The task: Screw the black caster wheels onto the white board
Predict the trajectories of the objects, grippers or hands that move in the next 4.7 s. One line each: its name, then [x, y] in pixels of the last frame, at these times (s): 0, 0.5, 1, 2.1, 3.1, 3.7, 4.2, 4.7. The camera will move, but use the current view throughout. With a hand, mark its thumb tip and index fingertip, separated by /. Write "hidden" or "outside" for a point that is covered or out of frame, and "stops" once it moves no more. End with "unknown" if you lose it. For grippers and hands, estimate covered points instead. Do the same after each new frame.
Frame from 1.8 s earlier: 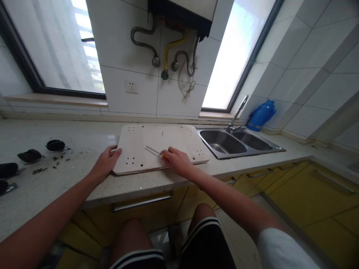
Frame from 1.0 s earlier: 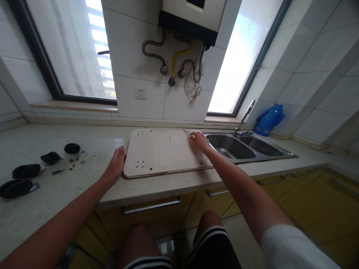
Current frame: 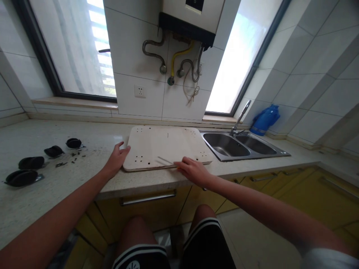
white board with drilled holes: [166, 146] [167, 146] [167, 152] [167, 156] stops
yellow and black screwdriver: [174, 164] [213, 151] [211, 149] [162, 124] [161, 124] [158, 125] [158, 125] [158, 121]
black caster wheel: [54, 152] [54, 152] [54, 152] [51, 145] [132, 129] stops
left hand: [129, 146]/[124, 142] [142, 154]/[119, 140] [133, 158]/[122, 143] [67, 149]/[66, 151] [134, 132]/[132, 128] stops
right hand: [178, 171]/[174, 165] [207, 152]/[211, 149] [207, 149]/[207, 149] [160, 122]/[159, 124] [160, 122]/[160, 124] [156, 126]/[161, 126] [157, 127]/[160, 125] [159, 123]/[170, 120]

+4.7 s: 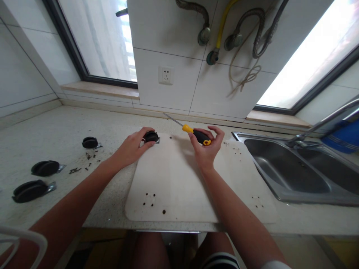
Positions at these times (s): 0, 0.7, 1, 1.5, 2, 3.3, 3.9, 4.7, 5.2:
yellow and black screwdriver: [188, 129] [187, 131] [185, 133] [185, 134] [186, 133] [186, 135] [184, 136] [184, 136] [200, 128]
small dark screw: hidden hidden hidden hidden hidden [131, 135] [149, 132] [150, 133] [171, 111]
left hand: [155, 141]/[154, 133] [155, 142]/[154, 131] [156, 143]/[154, 131] [157, 145]/[155, 131] [148, 134]/[144, 126] [140, 126]/[140, 122] [152, 134]/[148, 129] [153, 133]/[150, 130] [158, 143]/[155, 129]
right hand: [190, 133]/[208, 129] [189, 133]/[208, 128] [189, 134]/[207, 128] [189, 133]/[207, 128] [190, 133]/[207, 128] [194, 130]/[198, 131] [191, 132]/[197, 132] [191, 134]/[198, 129] [209, 124]/[210, 124]

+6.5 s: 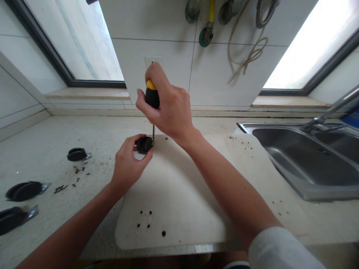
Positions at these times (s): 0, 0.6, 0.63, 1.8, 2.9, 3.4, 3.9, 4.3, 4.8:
yellow and black screwdriver: [153, 112] [149, 109] [149, 109] [149, 117] [144, 114] [146, 119] [146, 116] [141, 114] [148, 123]
left hand: [150, 148]/[145, 136] [150, 148]/[146, 136] [150, 148]/[145, 136] [146, 146]/[139, 130] [146, 145]/[141, 133] [146, 146]/[142, 132] [147, 146]/[142, 132] [149, 147]/[141, 130] [147, 147]/[139, 128]
right hand: [141, 93]/[140, 80] [133, 95]/[134, 87] [131, 94]/[134, 88] [130, 96]/[123, 86] [127, 98]/[123, 92] [133, 97]/[124, 83] [133, 107]/[121, 87] [126, 105]/[119, 95] [134, 104]/[128, 93]

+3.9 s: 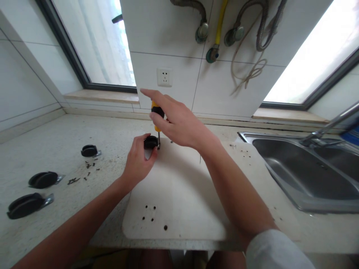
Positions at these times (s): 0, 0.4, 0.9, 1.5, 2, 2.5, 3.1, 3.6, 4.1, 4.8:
yellow and black screwdriver: [158, 122] [154, 119] [159, 127] [158, 122] [155, 119] [154, 126] [158, 127] stops
right hand: [149, 114]/[140, 97] [144, 112]/[138, 103] [150, 111]/[145, 101] [154, 116]/[143, 98] [153, 118]/[139, 99] [151, 119]/[135, 98] [137, 116]/[148, 117] [141, 118]/[153, 119] [145, 109]/[152, 112] [142, 108]/[159, 120]

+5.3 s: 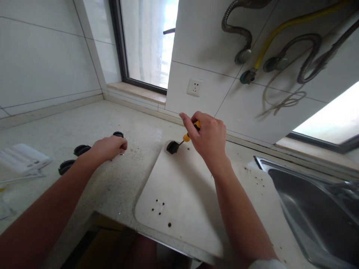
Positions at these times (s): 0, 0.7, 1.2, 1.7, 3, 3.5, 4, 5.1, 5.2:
yellow and black screwdriver: [188, 136] [196, 129] [195, 131] [195, 131] [196, 137] [192, 137] [191, 138] [186, 138] [186, 138]
small dark screw: hidden hidden [152, 142] [155, 143] [181, 148] stops
left hand: [124, 151]/[124, 151] [132, 150]/[130, 150] [153, 146]/[151, 142] [154, 146]/[154, 143] [169, 151]/[172, 138] stops
right hand: [180, 114]/[192, 129] [205, 100]/[206, 122] [239, 88]/[212, 117] [233, 89]/[212, 119] [196, 108]/[202, 128] [193, 110]/[200, 129] [192, 111]/[199, 130] [183, 130]/[184, 127] [184, 127]/[185, 124]

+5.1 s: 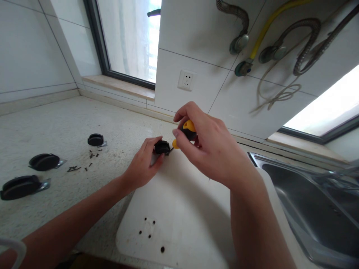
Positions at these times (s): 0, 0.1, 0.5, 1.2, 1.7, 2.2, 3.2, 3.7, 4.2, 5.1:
yellow and black screwdriver: [179, 140] [179, 140] [178, 134] [178, 143] [179, 142] [177, 144] [174, 147] [177, 146] [175, 145] [183, 141]
small dark screw: [169, 152] [170, 152] [168, 153] [166, 155] [165, 156] [164, 157] [161, 158] [163, 157] stops
right hand: [174, 130]/[175, 126] [175, 127]/[177, 123] [172, 135]/[175, 128] [174, 137]/[169, 126] [166, 139]/[174, 132] [175, 130]/[175, 119] [173, 136]/[173, 129] [173, 135]/[182, 131] [174, 137]/[176, 133] [181, 131]/[192, 128]

